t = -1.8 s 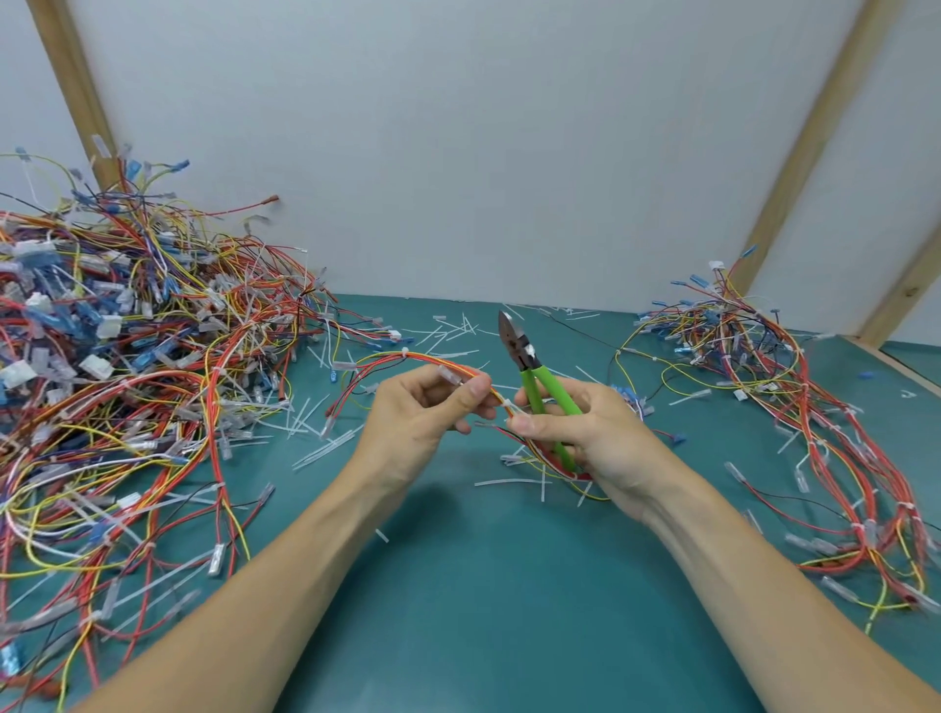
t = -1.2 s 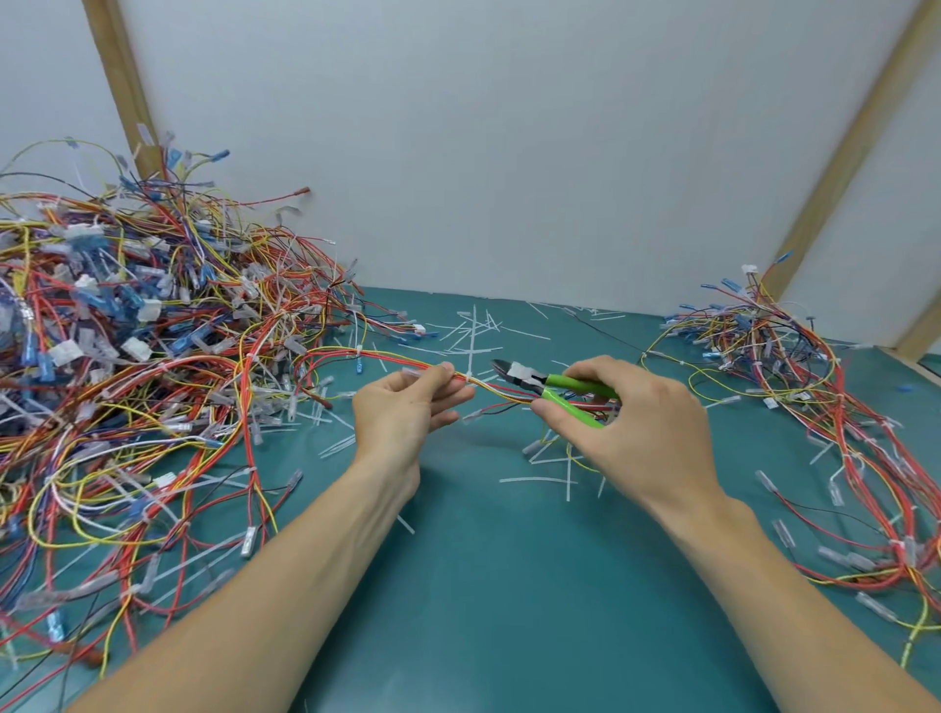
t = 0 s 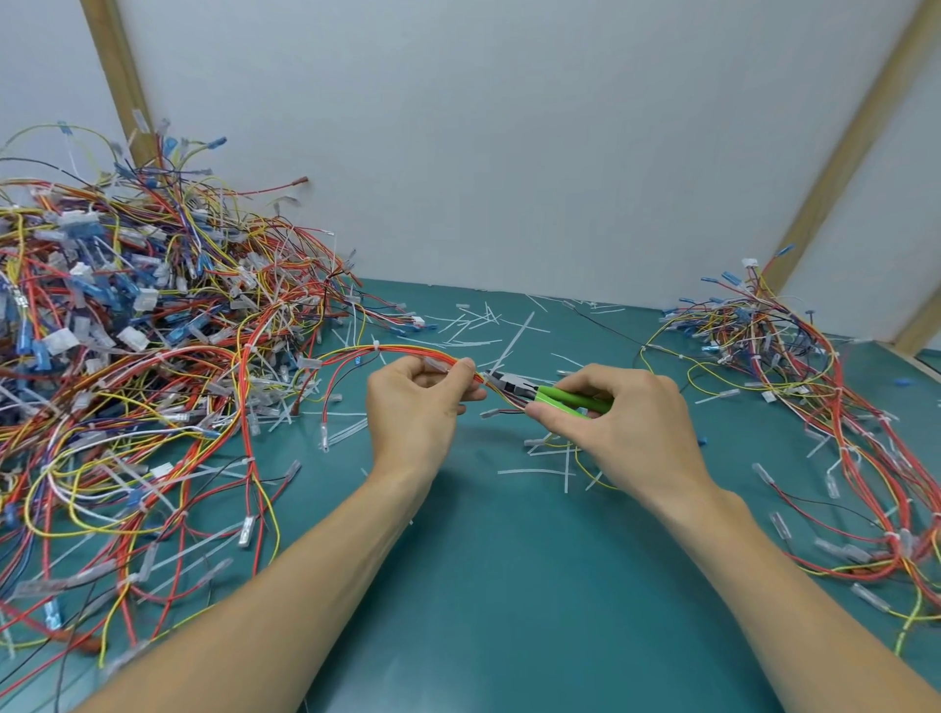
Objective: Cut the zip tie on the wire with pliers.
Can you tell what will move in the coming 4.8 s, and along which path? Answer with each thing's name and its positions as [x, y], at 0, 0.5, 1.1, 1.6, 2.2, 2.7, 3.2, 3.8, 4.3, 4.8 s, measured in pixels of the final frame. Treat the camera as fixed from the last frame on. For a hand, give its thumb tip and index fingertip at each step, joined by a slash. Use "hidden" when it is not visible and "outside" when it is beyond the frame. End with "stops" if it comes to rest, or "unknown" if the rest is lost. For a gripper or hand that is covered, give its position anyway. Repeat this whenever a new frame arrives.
green-handled cutting pliers: [547, 395] [559, 377] [591, 354] [571, 370] [563, 372] [560, 378] [552, 386] [548, 384] [548, 387] [557, 382]
multicolored wire harness with zip ties: [473, 372] [470, 370] [465, 364] [478, 353] [468, 373] [472, 366] [450, 352] [456, 345] stops
left hand: [465, 362]/[463, 376] [462, 358]/[459, 370] [415, 334]/[414, 350] [441, 324]/[454, 363] [505, 385]/[506, 377] [490, 374]/[492, 375] [470, 360]/[468, 364] [483, 366]/[480, 369] [481, 366]/[479, 368] [477, 361]/[474, 365]
right hand: [532, 402]/[556, 401] [545, 379]/[560, 387] [560, 380]/[597, 370] [559, 392]/[579, 381] [545, 390]/[568, 385] [543, 397]/[561, 406] [526, 406]/[548, 388] [526, 399]/[543, 376] [527, 397]/[540, 385] [534, 385]/[547, 389]

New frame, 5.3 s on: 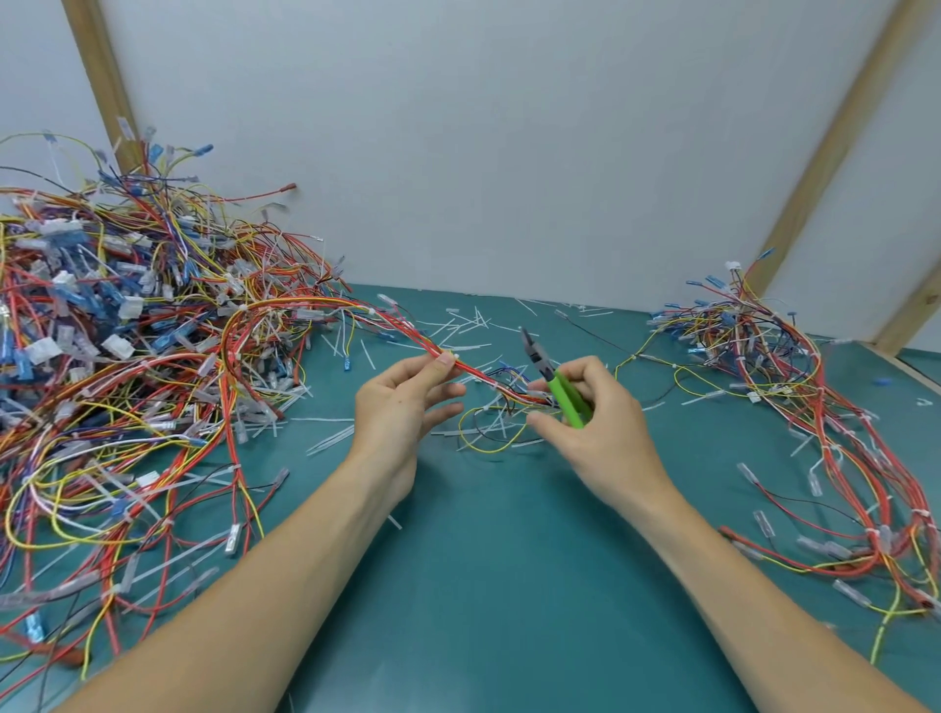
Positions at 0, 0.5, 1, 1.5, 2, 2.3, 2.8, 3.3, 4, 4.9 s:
green-handled cutting pliers: [556, 379] [577, 366] [552, 382] [546, 385] [548, 386] [568, 374] [546, 392] stops
multicolored wire harness with zip ties: [444, 354] [460, 350] [462, 364] [467, 362] [460, 373] [454, 366] [451, 361] stops
left hand: [451, 358]/[452, 362] [488, 389]/[483, 379] [500, 378]/[476, 376] [499, 383]/[488, 364] [492, 387]/[476, 373] [479, 380]/[471, 364] [475, 370]/[461, 369] [477, 370]/[461, 370] [482, 371]/[461, 371] [473, 370]/[464, 371]
right hand: [528, 415]/[551, 393] [546, 390]/[564, 384] [527, 399]/[550, 391] [519, 404]/[543, 394] [521, 407]/[537, 399] [549, 378]/[562, 386] [528, 404]/[546, 387] stops

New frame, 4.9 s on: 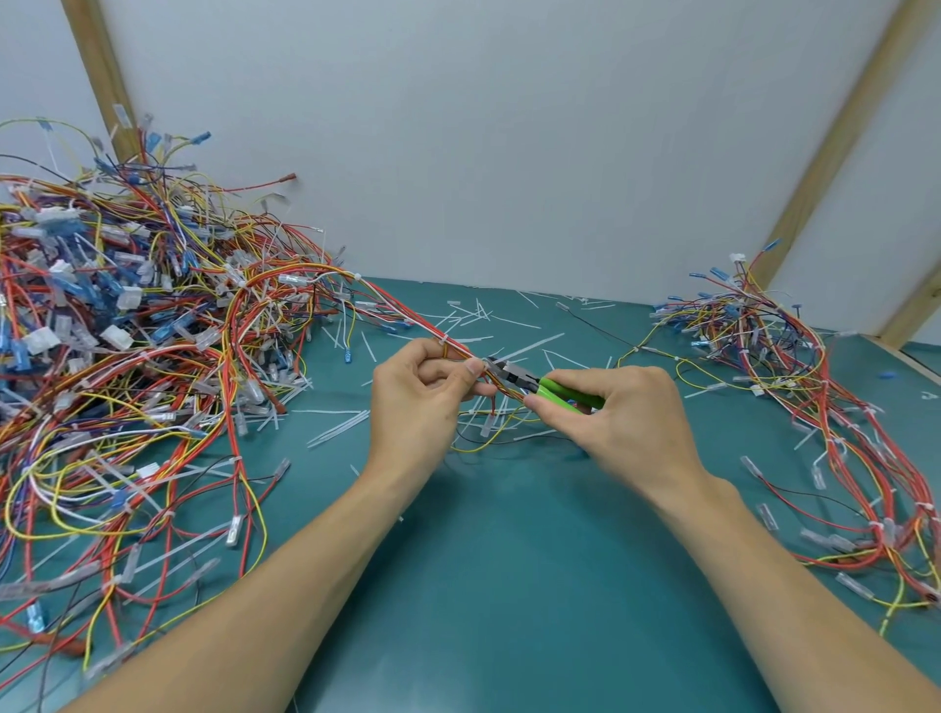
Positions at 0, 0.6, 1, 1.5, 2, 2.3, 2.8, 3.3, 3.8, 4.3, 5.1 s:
green-handled cutting pliers: [545, 388] [579, 360] [561, 378] [565, 376] [566, 373] [562, 374] [565, 384] [585, 371] [549, 383] [542, 385] [538, 387]
multicolored wire harness with zip ties: [459, 348] [457, 354] [461, 354] [463, 359] [481, 351] [478, 345] [489, 345] [445, 358] [451, 354] stops
left hand: [475, 362]/[466, 363] [464, 356]/[458, 357] [465, 353]/[464, 355] [453, 350]/[441, 355] [522, 389]/[510, 427] [512, 386]/[510, 397] [525, 384]/[530, 402] [467, 363]/[470, 378] [468, 358]/[476, 369] [470, 365]/[478, 369] [474, 367]/[481, 372]
right hand: [528, 394]/[550, 400] [547, 370]/[567, 379] [538, 406]/[556, 390] [533, 397]/[559, 390] [524, 392]/[560, 384] [532, 381]/[551, 388] [538, 372]/[535, 394] [582, 367]/[557, 374] [547, 388]/[545, 393] [537, 394]/[537, 385] [539, 393]/[538, 387]

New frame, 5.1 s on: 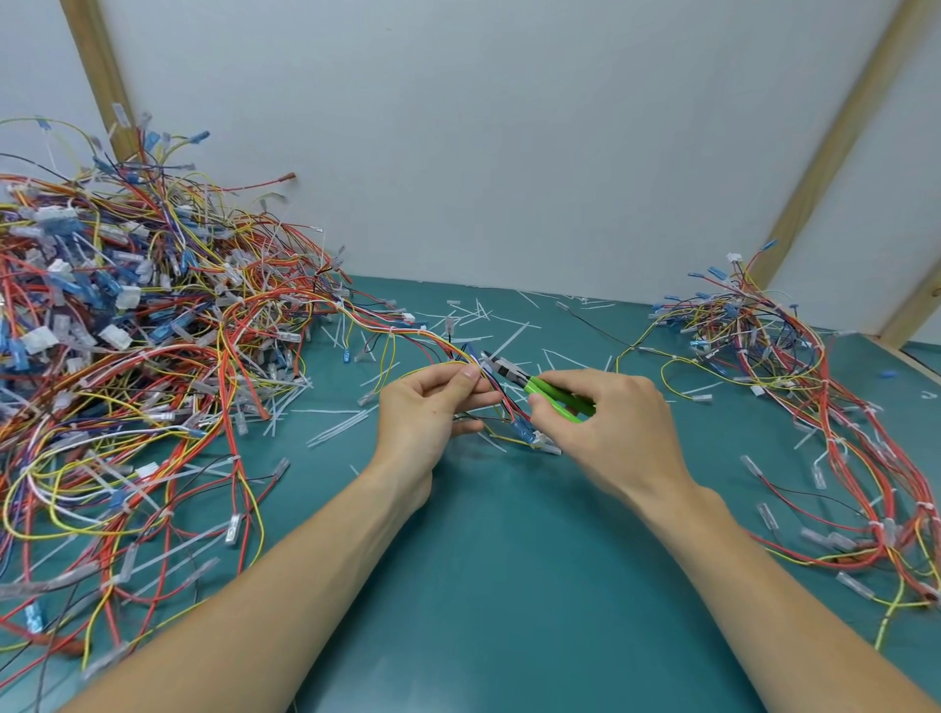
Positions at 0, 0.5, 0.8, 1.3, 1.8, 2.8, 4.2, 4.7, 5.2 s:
green-handled cutting pliers: [538, 387] [536, 393] [536, 393] [573, 351] [540, 383] [587, 409] [659, 430] stops
multicolored wire harness with zip ties: [456, 353] [458, 352] [460, 353] [456, 352] [471, 358] [480, 359] [494, 364] [479, 338] [484, 338]
left hand: [474, 366]/[481, 371] [475, 369]/[483, 373] [476, 368]/[484, 373] [464, 354]/[472, 368] [479, 362]/[478, 369] [476, 359]/[497, 371] [496, 370]/[515, 366] unknown
right hand: [539, 392]/[538, 387] [539, 397]/[541, 403] [540, 399]/[554, 410] [574, 358]/[566, 372] [521, 415]/[528, 399] [562, 389]/[579, 388] [567, 379]/[541, 384] [576, 360]/[539, 390] [568, 354]/[526, 399]

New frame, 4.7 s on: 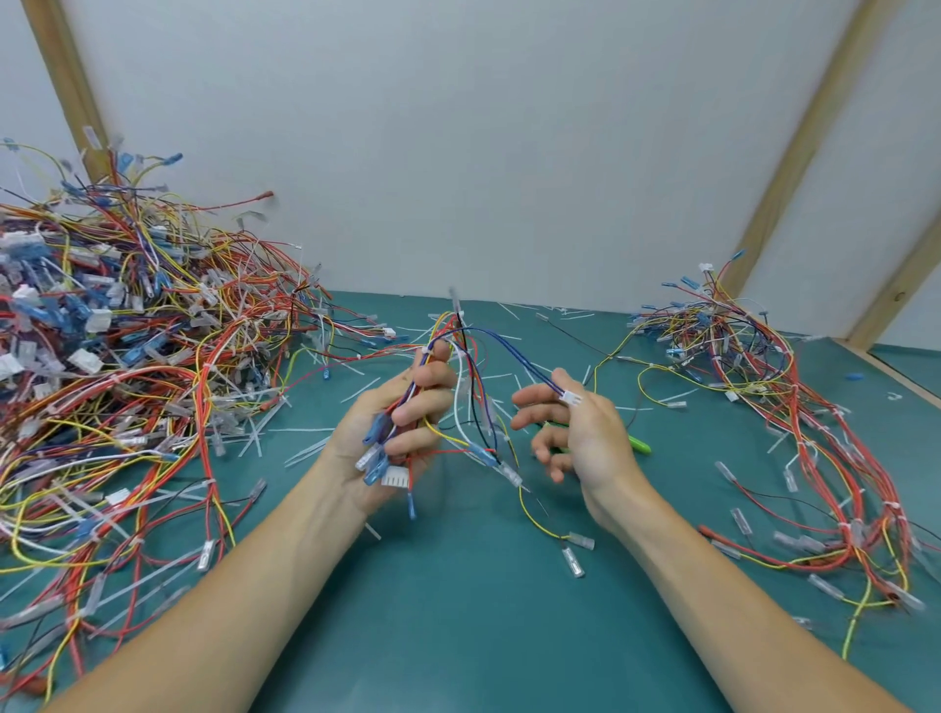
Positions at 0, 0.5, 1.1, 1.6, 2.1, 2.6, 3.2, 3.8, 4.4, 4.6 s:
green-handled cutting pliers: [632, 441] [632, 441] [632, 441] [632, 441] [632, 441] [632, 441] [632, 441] [557, 431] [582, 352] [596, 346]
multicolored wire harness with zip ties: [456, 353] [459, 354] [498, 391] [501, 388] [538, 373] [515, 391] [506, 397] [482, 380] [490, 385] [490, 383]
right hand: [551, 372]/[516, 403] [543, 367]/[503, 412] [648, 332]/[605, 350] [492, 403]/[500, 390] [534, 386]/[528, 372] [502, 409]/[504, 409] [505, 397]/[508, 435] [591, 422]/[591, 418] [604, 357]/[541, 364] [587, 359]/[532, 353]

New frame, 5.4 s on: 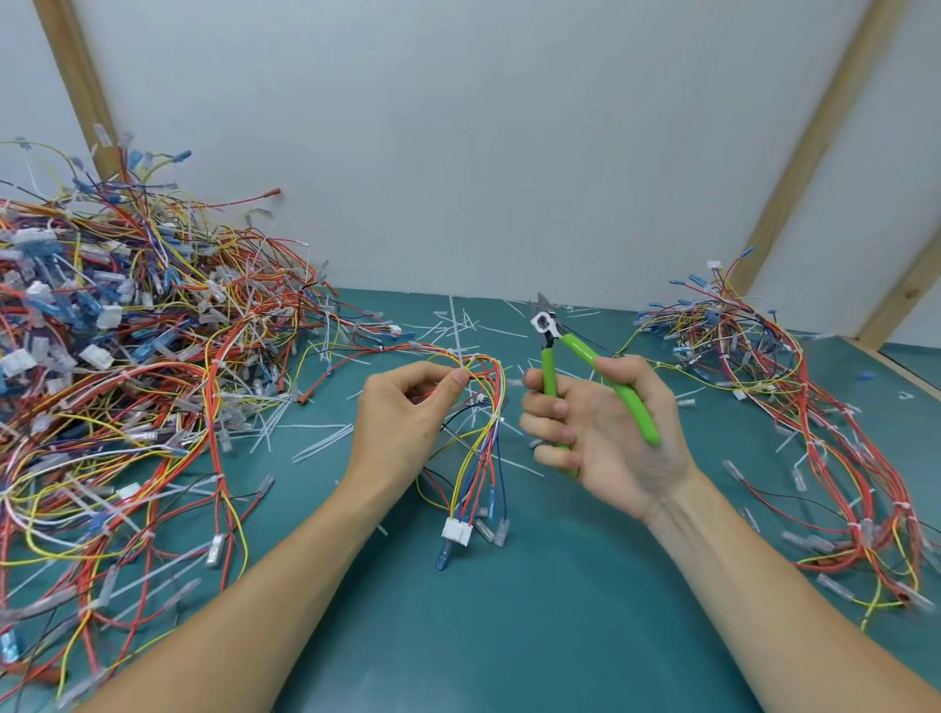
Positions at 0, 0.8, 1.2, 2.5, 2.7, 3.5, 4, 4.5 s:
green-handled cutting pliers: [573, 359] [542, 363] [538, 377] [552, 377] [557, 378] [535, 368] [538, 362] [530, 376]
multicolored wire harness with zip ties: [491, 382] [503, 395] [503, 426] [499, 408] [502, 405] [464, 385] [474, 378] [493, 393]
left hand: [465, 370]/[469, 383] [477, 386]/[482, 392] [502, 401]/[504, 402] [492, 396]/[488, 408] [496, 389]/[506, 395] [450, 356]/[456, 375] [460, 357]/[460, 360] [487, 372]/[486, 381]
right hand: [588, 358]/[526, 387] [535, 415]/[515, 389] [493, 406]/[519, 408] [506, 404]/[520, 399] [507, 404]/[519, 392] [536, 380]/[525, 389] [546, 371]/[531, 367] [535, 376]/[503, 389]

